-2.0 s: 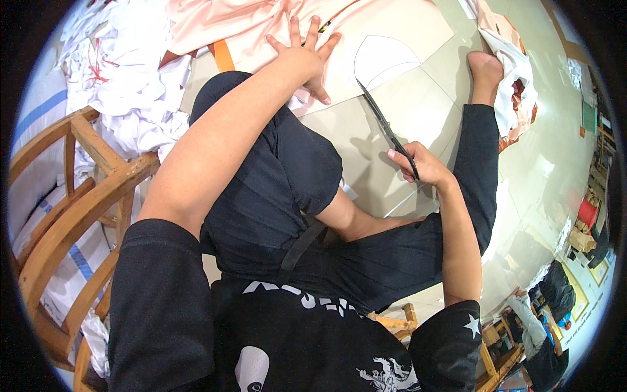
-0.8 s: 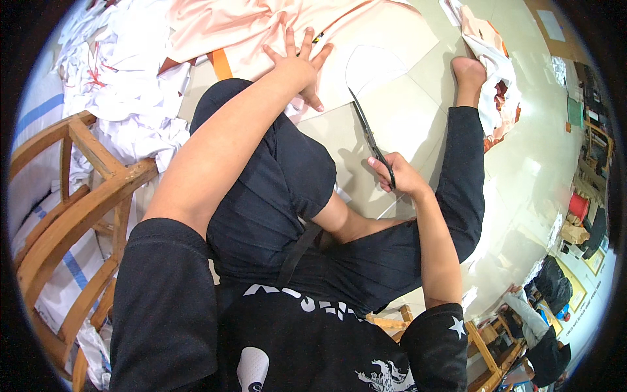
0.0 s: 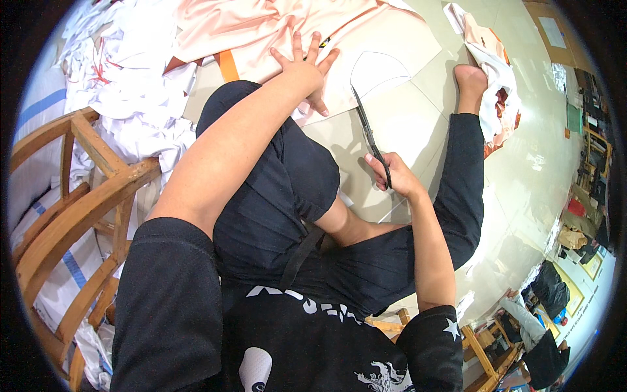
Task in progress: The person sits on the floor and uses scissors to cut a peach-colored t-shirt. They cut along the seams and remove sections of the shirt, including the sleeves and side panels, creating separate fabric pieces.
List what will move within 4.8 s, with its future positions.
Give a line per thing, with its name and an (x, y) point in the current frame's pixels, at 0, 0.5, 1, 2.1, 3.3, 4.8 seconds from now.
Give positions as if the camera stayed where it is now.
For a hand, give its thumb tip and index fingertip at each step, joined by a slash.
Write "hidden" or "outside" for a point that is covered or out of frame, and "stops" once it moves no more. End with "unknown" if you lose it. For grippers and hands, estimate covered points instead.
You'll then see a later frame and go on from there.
black scissors: (371, 140) (370, 141) (366, 142) (354, 134) (343, 125) (343, 108)
right hand: (364, 154)/(380, 176) (362, 157)/(379, 177) (357, 157)/(371, 181) (342, 142)/(350, 170) (329, 129)/(330, 159) (334, 106)/(330, 133)

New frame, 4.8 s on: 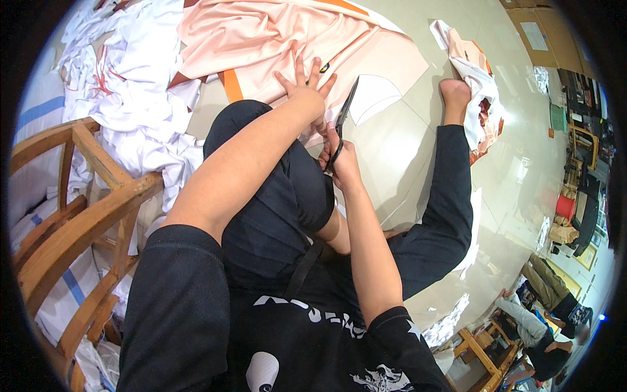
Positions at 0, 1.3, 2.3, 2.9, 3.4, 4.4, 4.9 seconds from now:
black scissors: (339, 125) (355, 159) (367, 164) (381, 144) (382, 142) (358, 160) (357, 158)
white semicircular fabric piece: (373, 97) (339, 93) (320, 96) stops
left hand: (320, 130)/(332, 75) (254, 90)/(304, 59) (316, 147)/(324, 111) (313, 147)/(322, 111) unknown
right hand: (331, 123)/(328, 149) (350, 170)/(359, 195) (363, 175)/(373, 198) (383, 160)/(403, 173) (384, 160)/(406, 170) (353, 173)/(360, 193) (349, 169)/(358, 191)

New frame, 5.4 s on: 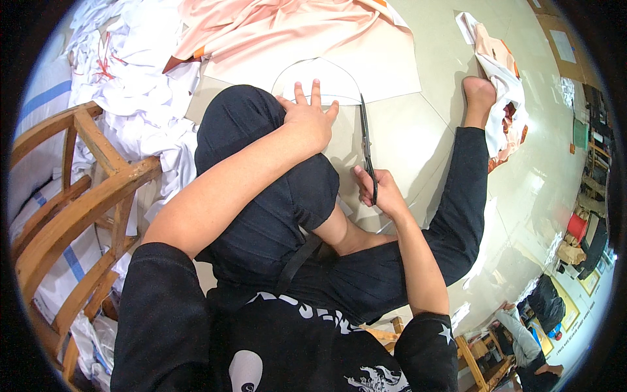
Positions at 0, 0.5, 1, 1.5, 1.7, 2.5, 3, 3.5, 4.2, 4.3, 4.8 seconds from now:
black scissors: (367, 152) (372, 146) (375, 141) (379, 133) (380, 133) (388, 119) (388, 112) (387, 106) (387, 101) (387, 101) (387, 95)
right hand: (356, 168)/(366, 190) (364, 160)/(374, 182) (367, 158)/(384, 180) (375, 149)/(394, 171) (374, 150)/(395, 171) (386, 137)/(410, 155) (389, 130)/(417, 143) (388, 125)/(417, 137) (392, 123)/(420, 126) (392, 123)/(420, 126) (392, 117)/(420, 120)

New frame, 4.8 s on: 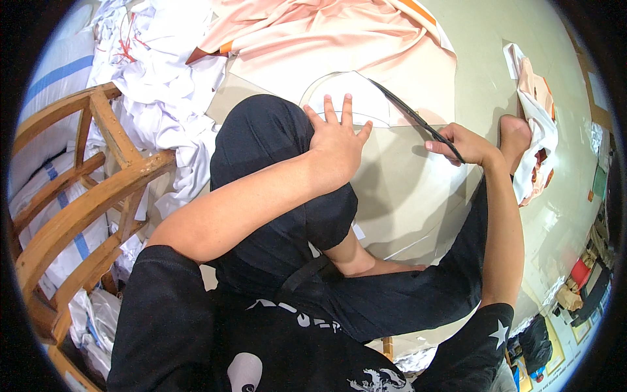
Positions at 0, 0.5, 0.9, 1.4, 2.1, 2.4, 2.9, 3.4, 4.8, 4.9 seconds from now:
black scissors: (422, 122) (420, 118) (418, 116) (416, 113) (412, 110) (411, 110) (410, 110) (450, 197) (460, 203) (460, 208)
peach fabric panel with brown and orange trim: (333, 39) (333, 39) (333, 39) (333, 39) (333, 39) (333, 39) (333, 39) (333, 39) (377, 106) (396, 127)
white semicircular fabric piece: (349, 99) (348, 100) (348, 100) (348, 102) (349, 104) (349, 105) (349, 107) (385, 225) (399, 246) (399, 246)
right hand: (424, 147)/(451, 155) (423, 145)/(449, 150) (422, 143)/(449, 146) (420, 141)/(447, 143) (416, 137)/(444, 139) (416, 137)/(444, 139) (416, 140)/(442, 141) (436, 216)/(443, 234) (446, 207)/(438, 221) (448, 207)/(438, 216)

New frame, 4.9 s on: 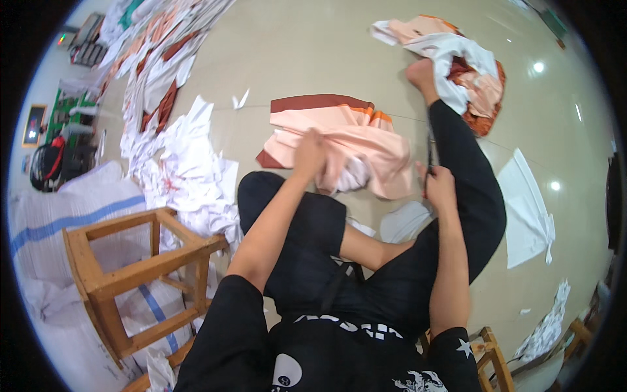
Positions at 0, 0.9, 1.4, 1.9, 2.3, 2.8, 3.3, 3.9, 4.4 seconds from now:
black scissors: (430, 159) (496, 156) (531, 245) (529, 239) (537, 249) (485, 264) (477, 250) (454, 250) hidden
peach fabric panel with brown and orange trim: (338, 145) (444, 50) (304, 125) (307, 137) stops
large white fabric scrap: (524, 211) (524, 211) (524, 212) (387, 146) (391, 132) (391, 132) (391, 132) (391, 132) (387, 129)
long pointed white fabric scrap: (550, 240) (550, 240) (550, 240) (550, 240) (548, 235) (483, 220) (489, 213) (474, 193) hidden
small white triangular fabric scrap: hidden (481, 245) (481, 245) (481, 245) (481, 245) (481, 245) (450, 207) hidden hidden
left hand: (325, 142)/(319, 139) outside (301, 118)/(291, 102) (380, 219)/(396, 196) (397, 228)/(409, 212) (409, 226)/(422, 211) (419, 235)/(433, 222) (421, 226)/(433, 210) (415, 186)/(415, 164)
right hand: (418, 164)/(424, 179) (498, 167)/(480, 181) (521, 247)/(520, 259) (523, 236)/(524, 255) (527, 254)/(530, 265) (476, 288)/(485, 298) (469, 270)/(479, 280) (447, 256)/(457, 271) (465, 251)/(469, 269)

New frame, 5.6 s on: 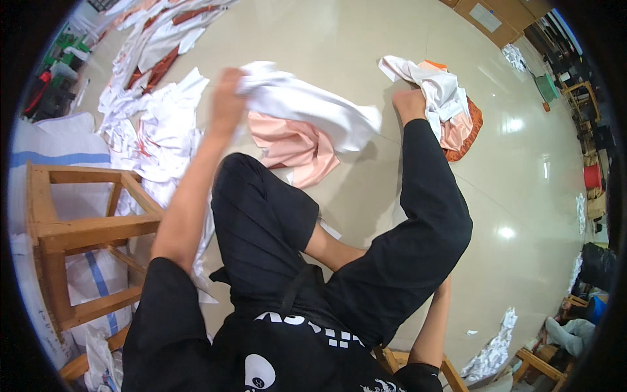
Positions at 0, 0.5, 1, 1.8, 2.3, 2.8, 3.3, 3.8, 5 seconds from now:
black scissors: hidden (452, 228) (441, 245) (437, 258) (437, 249) hidden hidden hidden hidden
peach fabric panel with brown and orange trim: (292, 147) (292, 147) (453, 133) (465, 271) stops
large white fabric scrap: (304, 106) (173, 113) hidden hidden hidden hidden hidden hidden hidden
white, peach and rust printed fabric sheet: (441, 106) (441, 106) (441, 106) (441, 108) (415, 74) (400, 162) (391, 146) (392, 143) (426, 134)
left hand: (246, 94)/(247, 82) (237, 134)/(228, 104) (429, 85)/(428, 87) (422, 122)/(422, 108) (312, 45)/(316, 42) (357, 264)/(356, 260) (383, 134)/(384, 124) (390, 96)/(392, 90) (223, 12)/(225, 9)
right hand: (432, 252)/(432, 251) (435, 245)/(429, 251) (426, 247)/(420, 253) (428, 259)/(422, 268) (422, 265)/(422, 272) (428, 273)/(427, 273) (422, 277)/(419, 276) (458, 251)/(461, 247) (544, 162)/(548, 147)

